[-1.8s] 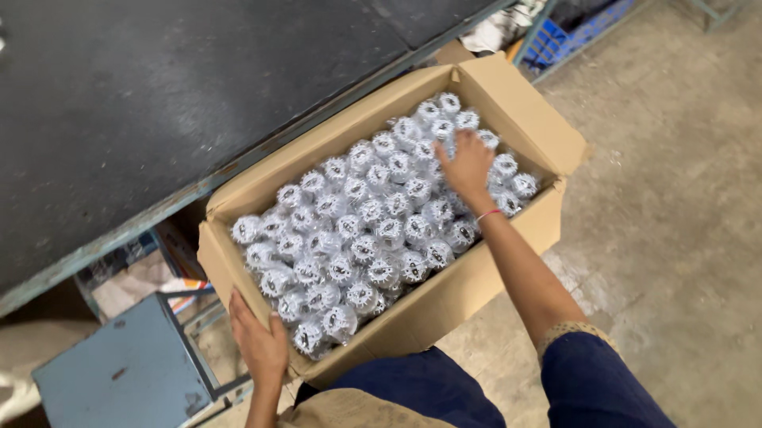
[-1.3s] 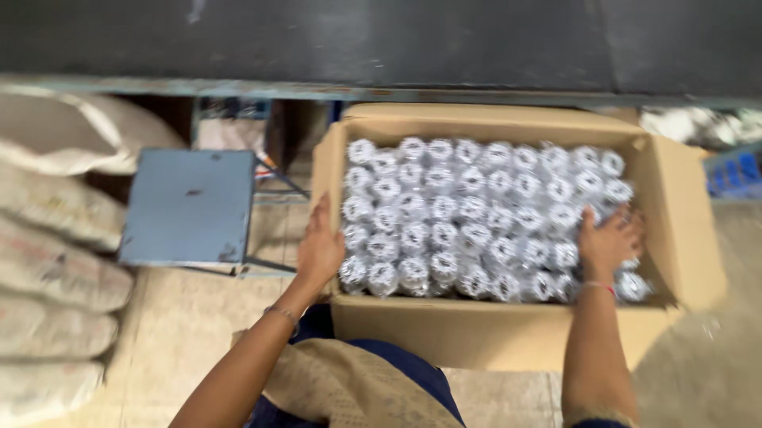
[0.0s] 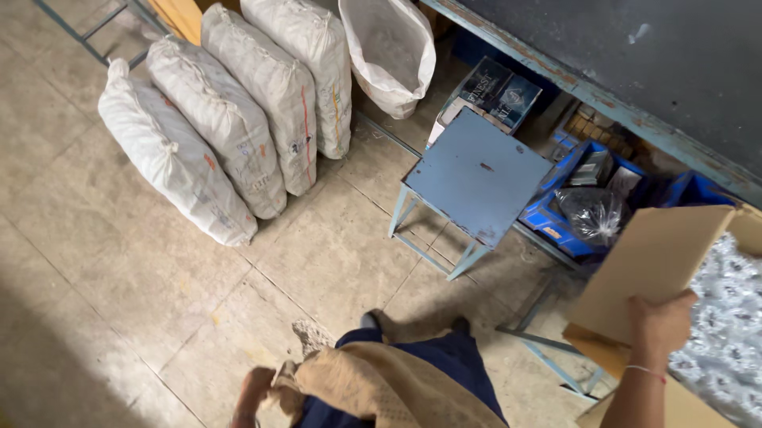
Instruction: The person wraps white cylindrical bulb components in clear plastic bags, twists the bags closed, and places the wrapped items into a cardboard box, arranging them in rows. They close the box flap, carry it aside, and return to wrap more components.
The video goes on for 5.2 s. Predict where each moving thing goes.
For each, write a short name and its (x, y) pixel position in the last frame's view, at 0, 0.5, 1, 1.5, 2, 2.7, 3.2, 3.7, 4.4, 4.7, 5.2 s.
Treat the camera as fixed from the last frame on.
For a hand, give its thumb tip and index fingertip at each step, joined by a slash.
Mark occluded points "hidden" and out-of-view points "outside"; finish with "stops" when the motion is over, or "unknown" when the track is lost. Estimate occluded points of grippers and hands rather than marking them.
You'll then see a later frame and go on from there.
cardboard box of wrapped components: (697, 311) (654, 304) (655, 302) (655, 301) (622, 237) stops
open white woven sack: (388, 50) (388, 50) (388, 50) (388, 50) (388, 50) (388, 50) (388, 50) (388, 50) (388, 50) (374, 60) (393, 78)
left hand: (296, 370)/(289, 366) (299, 291)/(298, 290) (271, 202)/(273, 205) (343, 66)/(349, 65) outside outside outside outside (355, 30)/(353, 16) (359, 17)/(359, 12) (357, 45)/(370, 21)
right hand: (633, 294)/(681, 294) (651, 308)/(684, 312) unknown

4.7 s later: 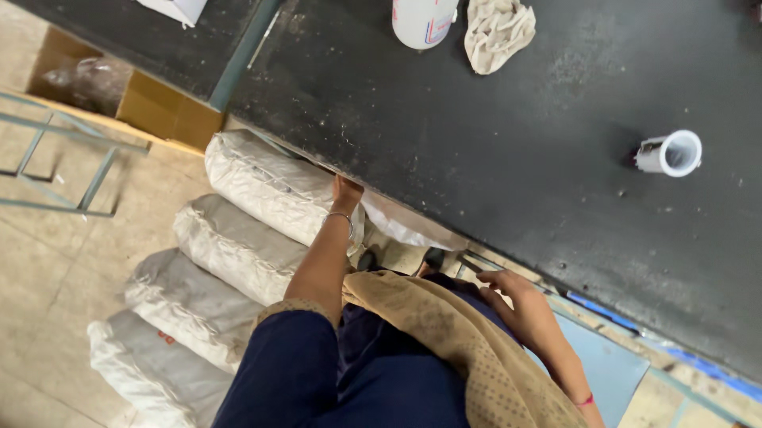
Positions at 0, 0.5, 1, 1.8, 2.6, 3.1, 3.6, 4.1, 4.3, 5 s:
open white woven sack: (399, 224) (430, 261) (437, 304) (406, 264) hidden hidden hidden hidden hidden hidden
clear plastic bag: hidden hidden hidden hidden (451, 243) (513, 212) (516, 231) (590, 177) (565, 185) (525, 161)
left hand: (368, 173)/(365, 160) (384, 248)/(394, 210) (379, 334)/(397, 296) (347, 251)/(357, 219) (438, 217)/(452, 216) (472, 157)/(476, 169) (531, 199)/(543, 205) (543, 217)/(550, 221) (523, 142)/(534, 148) (482, 139)/(501, 119)
right hand: (484, 294)/(481, 279) (443, 266)/(445, 260) (424, 246)/(431, 237) (382, 218)/(386, 200) (463, 264)/(461, 257) (553, 208)/(542, 183) (520, 228)/(515, 206) (566, 185)/(626, 153) (525, 213)/(550, 169) (541, 218)/(561, 183)

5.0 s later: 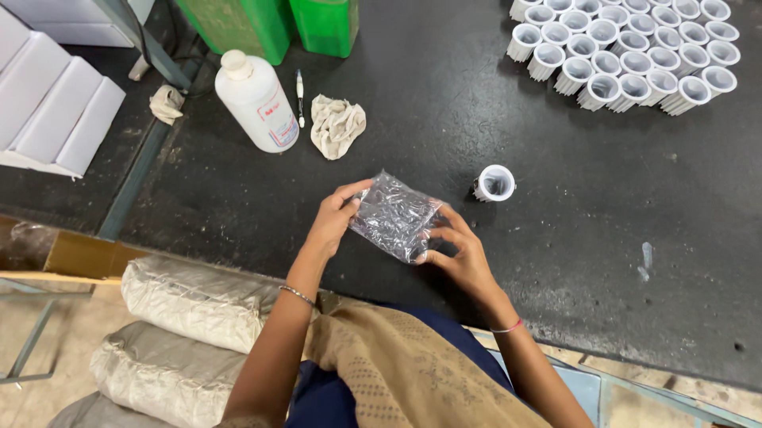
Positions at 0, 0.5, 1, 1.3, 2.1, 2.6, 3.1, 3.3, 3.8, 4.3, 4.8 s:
white cylindrical bulb component: (494, 184) (494, 184) (494, 184) (471, 207) (440, 192) (428, 192) (412, 197) (392, 182) (434, 204) (437, 220) (566, 219)
clear plastic bag: (394, 216) (389, 195) (383, 177) (393, 175) (404, 166) (426, 192) (435, 203) (415, 183) (441, 209) (436, 207) (567, 217)
left hand: (361, 207)/(371, 187) (357, 194)/(349, 161) (399, 201)/(407, 177) (410, 193)/(411, 180) (439, 212)/(442, 205) (444, 224)/(444, 211) (425, 191)/(422, 181) (401, 173)/(400, 167) (444, 211)/(439, 191) (426, 197)/(447, 206) (379, 185)/(375, 164)
right hand: (416, 261)/(419, 227) (412, 242)/(427, 184) (453, 213)/(458, 191) (488, 204)/(484, 202) (457, 206)/(443, 201) (445, 206)/(431, 199) (436, 223)/(436, 207) (456, 231)/(510, 176) (479, 213)/(479, 204) (422, 243)/(433, 228) (565, 229)/(577, 226)

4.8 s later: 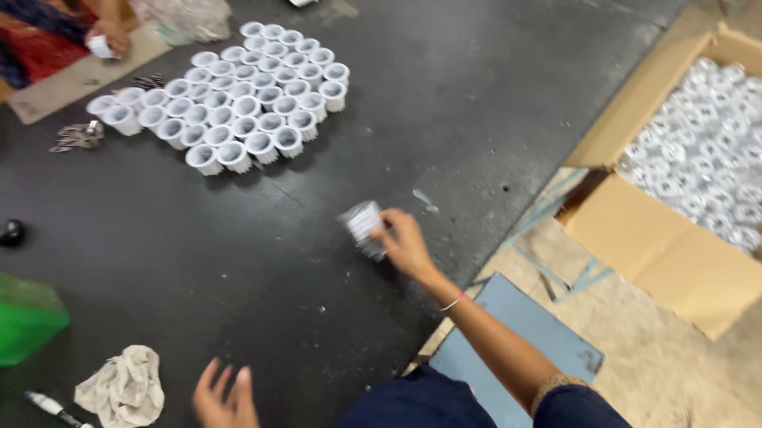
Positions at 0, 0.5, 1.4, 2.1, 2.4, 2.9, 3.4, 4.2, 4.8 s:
white cylindrical bulb component: (366, 227) (386, 181) stops
clear plastic bag: (363, 227) (391, 181) stops
left hand: (228, 367)/(206, 356) outside outside stops
right hand: (373, 232)/(377, 221) (361, 282)/(353, 257) (354, 293)/(347, 275) stops

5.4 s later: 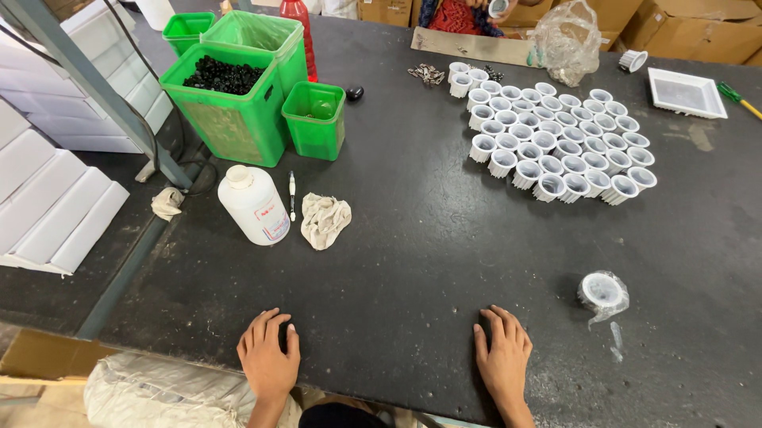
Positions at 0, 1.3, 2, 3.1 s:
right hand: (477, 329)/(485, 313) (483, 327)/(498, 310) (478, 347)/(496, 329) (480, 348)/(498, 331)

